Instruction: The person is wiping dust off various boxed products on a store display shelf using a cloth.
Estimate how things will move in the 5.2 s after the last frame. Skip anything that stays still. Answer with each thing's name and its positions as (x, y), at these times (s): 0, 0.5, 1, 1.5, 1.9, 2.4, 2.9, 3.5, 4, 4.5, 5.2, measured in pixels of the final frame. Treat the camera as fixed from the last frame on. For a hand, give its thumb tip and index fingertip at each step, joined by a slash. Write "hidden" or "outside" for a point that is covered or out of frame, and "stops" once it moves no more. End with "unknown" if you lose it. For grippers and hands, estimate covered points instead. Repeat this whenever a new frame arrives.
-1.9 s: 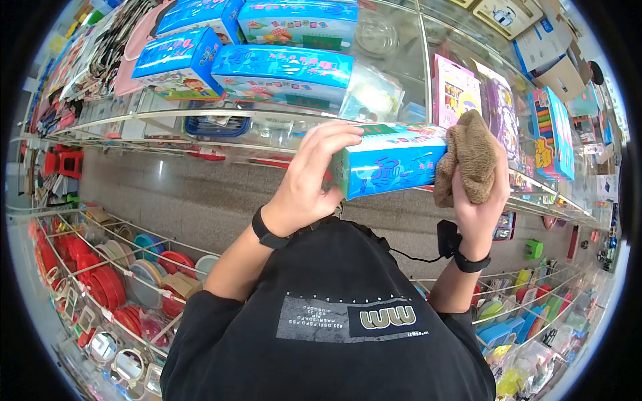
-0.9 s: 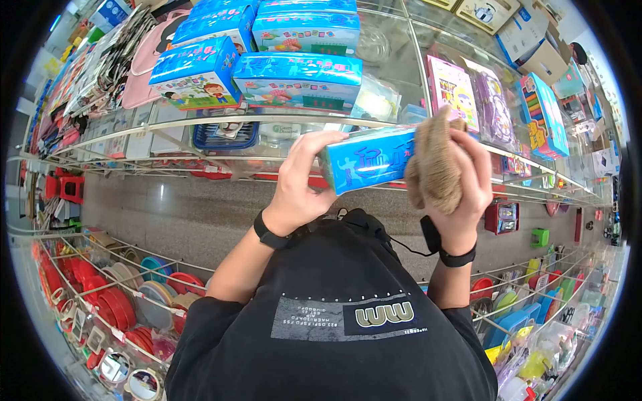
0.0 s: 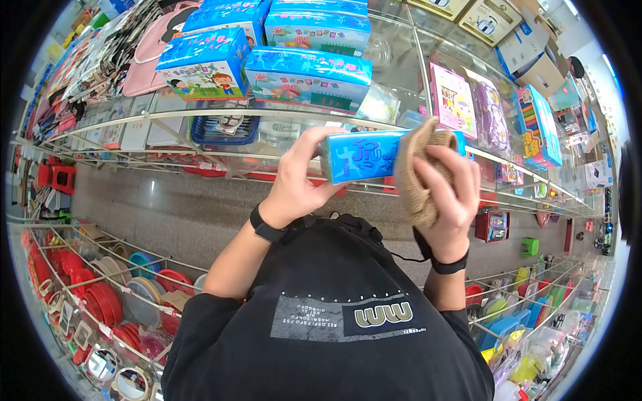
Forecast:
blue cartoon-printed toy box: (386, 155) (382, 142) (389, 149) (368, 149) (354, 158) (376, 143) (362, 154) (378, 144) (367, 149) (370, 154) (381, 147)
brown cloth: (421, 172) (477, 165) (456, 176) (447, 175) (416, 152) (325, 177) (429, 164) (354, 196) (449, 182) (445, 185) (442, 174)
left hand: (347, 176)/(340, 130) (330, 165)/(318, 108) (340, 191)/(324, 97) (326, 193)/(305, 98) (326, 200)/(303, 112) (339, 187)/(325, 120) (334, 195)/(302, 106) (350, 190)/(317, 101) (333, 195)/(300, 97) (328, 199)/(305, 98) (369, 174)/(386, 109)
right hand: (414, 187)/(416, 157) (469, 166)/(484, 150) (463, 164)/(465, 151) (449, 165)/(451, 149) (411, 162)/(422, 129) (318, 198)/(298, 172) (417, 172)/(436, 146) (347, 213)/(334, 193) (442, 178)/(454, 166) (427, 187)/(435, 152) (410, 185)/(437, 140)

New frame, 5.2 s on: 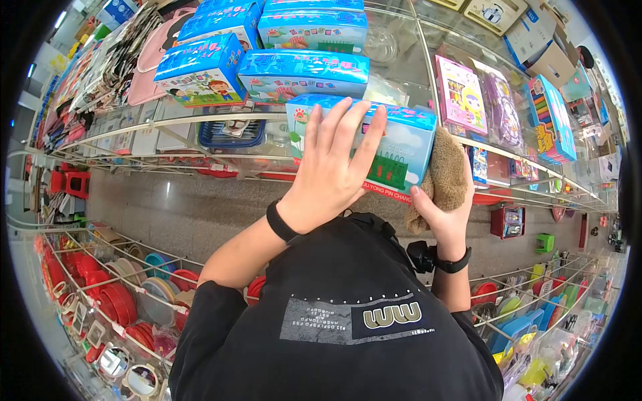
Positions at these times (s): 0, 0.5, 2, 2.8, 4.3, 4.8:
blue cartoon-printed toy box: (379, 148) (429, 173) (443, 163) (444, 160) (432, 118) (447, 101)
brown cloth: (445, 175) (498, 159) (507, 153) (489, 153) (491, 139) (498, 96)
left hand: (369, 176)/(380, 109) (412, 201)/(431, 114) (432, 197)/(435, 119) (437, 188)/(459, 137) (437, 146)/(415, 69) (435, 116)/(453, 49)
right hand: (411, 189)/(440, 138) (478, 177)/(498, 120) (493, 162)/(507, 135) (472, 180)/(481, 133) (492, 139)/(492, 117) (485, 117)/(496, 80)

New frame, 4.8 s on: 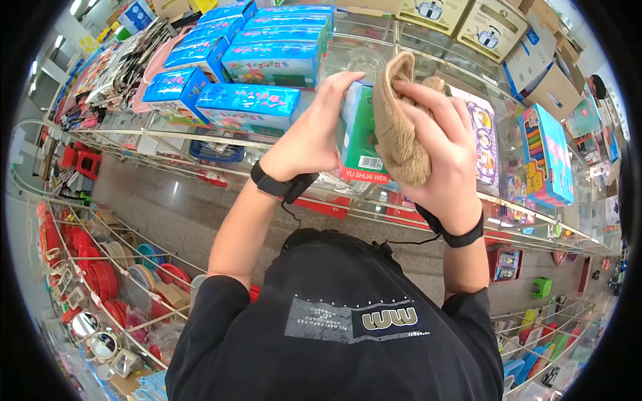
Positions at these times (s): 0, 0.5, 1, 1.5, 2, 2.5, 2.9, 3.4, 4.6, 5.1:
blue cartoon-printed toy box: (363, 132) (372, 106) (368, 91) (375, 115) (405, 135) (415, 147) (408, 165) (390, 157) (435, 135) (380, 141)
brown cloth: (403, 122) (395, 157) (402, 129) (457, 164) (450, 163) (481, 181) (488, 191) (471, 180) (389, 151) (451, 146)
left hand: (357, 149)/(365, 74) (368, 140)/(359, 66) (374, 138)/(381, 83) (359, 142)/(357, 63) (380, 154)/(403, 89) (371, 174)/(382, 99) (357, 161)/(347, 94) (325, 133)/(333, 99) (366, 154)/(359, 110) (332, 145)/(324, 100)
right hand: (393, 150)/(390, 102) (391, 186)/(376, 163) (391, 167)/(374, 133) (433, 175)/(455, 147) (414, 173)/(471, 125) (452, 182)/(490, 149) (465, 199)/(487, 157) (459, 182)/(473, 152) (375, 167)/(381, 129) (442, 156)/(459, 122)

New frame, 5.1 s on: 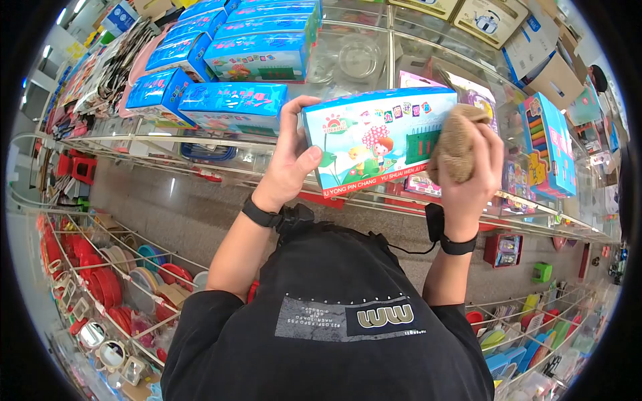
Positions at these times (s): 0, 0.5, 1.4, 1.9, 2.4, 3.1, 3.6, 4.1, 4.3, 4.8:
blue cartoon-printed toy box: (377, 140) (397, 122) (390, 160) (391, 133) (381, 151) (372, 129) (373, 141) (392, 142) (394, 146) (381, 132)
brown cloth: (454, 143) (373, 187) (474, 185) (493, 174) (457, 136) (466, 143) (449, 189) (453, 196) (455, 196) (477, 171)
left hand: (324, 148)/(313, 97) (344, 140)/(328, 92) (341, 157)/(326, 102) (333, 178)/(320, 121) (336, 176)/(353, 150) (326, 174)/(305, 118) (304, 125)/(311, 104) (345, 220)/(327, 83) (350, 210)/(352, 107) (346, 149)/(322, 99)
right hand: (444, 153)/(464, 118) (367, 203)/(355, 178) (458, 187)/(469, 159) (484, 175)/(504, 153) (446, 148)/(457, 112) (459, 152)/(477, 119) (452, 175)/(452, 146) (467, 167)/(454, 152) (470, 164)/(457, 151) (497, 167)/(501, 154)

